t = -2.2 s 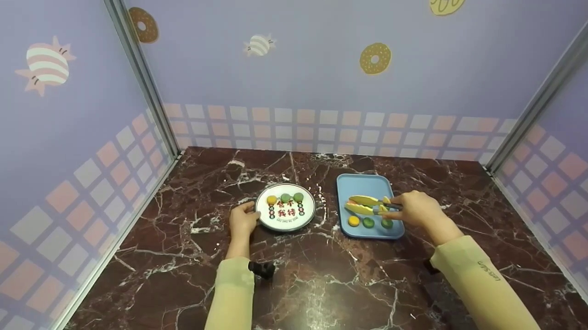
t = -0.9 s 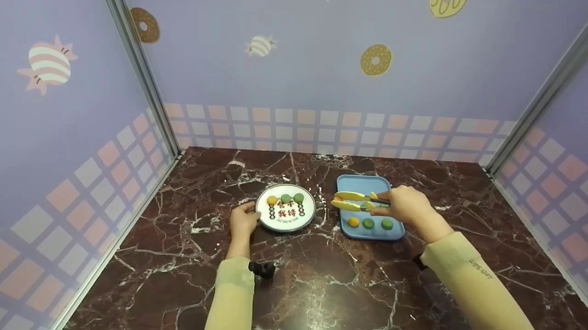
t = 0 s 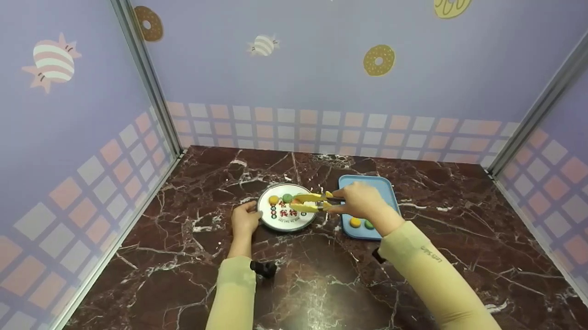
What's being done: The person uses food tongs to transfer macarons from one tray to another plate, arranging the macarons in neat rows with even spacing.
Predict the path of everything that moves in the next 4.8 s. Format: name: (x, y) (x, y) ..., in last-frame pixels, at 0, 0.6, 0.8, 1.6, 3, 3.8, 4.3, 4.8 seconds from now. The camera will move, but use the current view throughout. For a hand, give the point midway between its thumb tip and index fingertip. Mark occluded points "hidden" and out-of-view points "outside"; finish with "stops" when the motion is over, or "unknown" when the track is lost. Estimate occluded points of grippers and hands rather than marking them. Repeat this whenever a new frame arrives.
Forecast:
yellow food tongs: (318, 203) (300, 207) (297, 208) (297, 209) (305, 207) (342, 205) (361, 207) (385, 208)
pink macaron: (297, 202) (280, 206) (277, 207) stops
right hand: (328, 204) (310, 207) (307, 208) (309, 211) (311, 207) (348, 211) (367, 210) (389, 209)

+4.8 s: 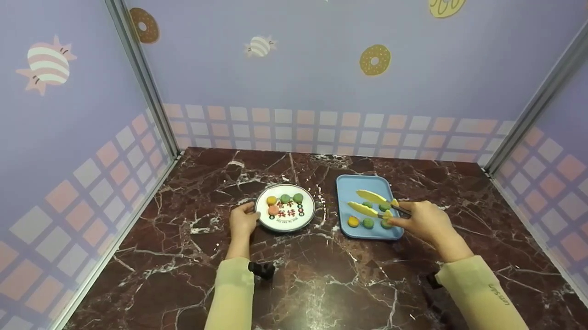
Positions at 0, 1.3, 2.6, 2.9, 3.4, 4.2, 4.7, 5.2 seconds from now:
yellow food tongs: (382, 207) (391, 211) (378, 205) (367, 204) (344, 203) (315, 207) (308, 208) (308, 208)
green macaron: (367, 205) (369, 205) (354, 200) (343, 199) (321, 200) (294, 203) (287, 206) (287, 207)
right hand: (386, 208) (396, 210) (384, 206) (374, 206) (351, 207) (323, 205) (316, 207) (316, 210)

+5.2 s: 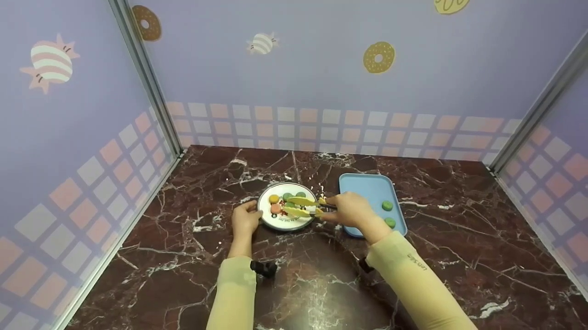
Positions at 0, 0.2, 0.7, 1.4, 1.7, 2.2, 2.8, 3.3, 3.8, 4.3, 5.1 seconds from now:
yellow food tongs: (311, 207) (311, 207) (315, 206) (335, 202) (348, 202) (380, 204) (405, 208) (413, 210) (411, 209) (410, 209) (405, 207)
right hand: (319, 209) (318, 208) (322, 208) (343, 208) (356, 207) (386, 206) (410, 210) (418, 212) (417, 210) (415, 211) (411, 208)

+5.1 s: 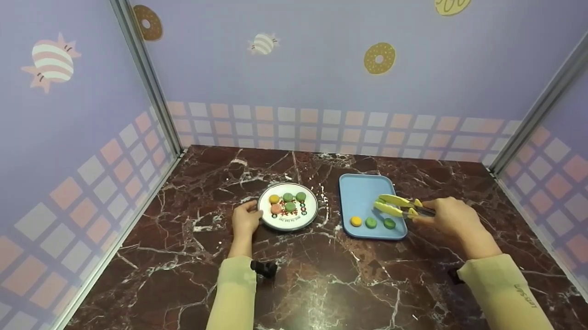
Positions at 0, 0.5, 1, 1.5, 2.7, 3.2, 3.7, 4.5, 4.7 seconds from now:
yellow food tongs: (405, 207) (393, 205) (372, 203) (352, 202) (326, 206) (327, 205) (332, 205) (371, 215) (379, 219)
green macaron: (381, 202) (367, 199) (347, 198) (329, 199) (303, 205) stops
right hand: (411, 209) (398, 206) (379, 204) (360, 203) (333, 208) (332, 206) (338, 208) (379, 215) (386, 218)

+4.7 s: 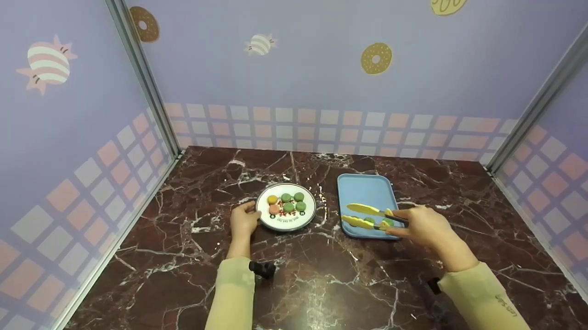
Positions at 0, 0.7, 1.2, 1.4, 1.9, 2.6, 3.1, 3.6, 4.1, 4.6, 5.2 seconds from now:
yellow food tongs: (377, 218) (380, 222) (379, 222) (379, 222) (380, 217) (359, 213) (330, 212) (311, 215) (302, 218) stops
yellow macaron: (353, 222) (353, 222) (354, 220) (354, 220) (353, 216) (332, 211) (304, 210) (285, 215) (277, 217) stops
right hand: (384, 218) (387, 222) (387, 221) (387, 221) (388, 218) (367, 213) (339, 211) (318, 215) (310, 216) stops

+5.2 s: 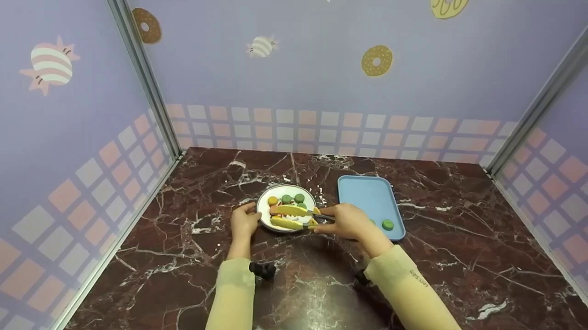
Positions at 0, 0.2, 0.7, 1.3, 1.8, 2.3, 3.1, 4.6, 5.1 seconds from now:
yellow food tongs: (303, 218) (307, 218) (328, 217) (360, 221) (389, 226) (396, 228) (396, 229) (365, 220) (346, 218)
green macaron: (369, 222) (369, 222) (369, 222) (369, 222) (369, 222) (369, 222) (369, 222) (336, 215) (320, 214)
right hand: (312, 218) (315, 217) (335, 218) (369, 222) (397, 227) (405, 229) (403, 229) (373, 219) (355, 218)

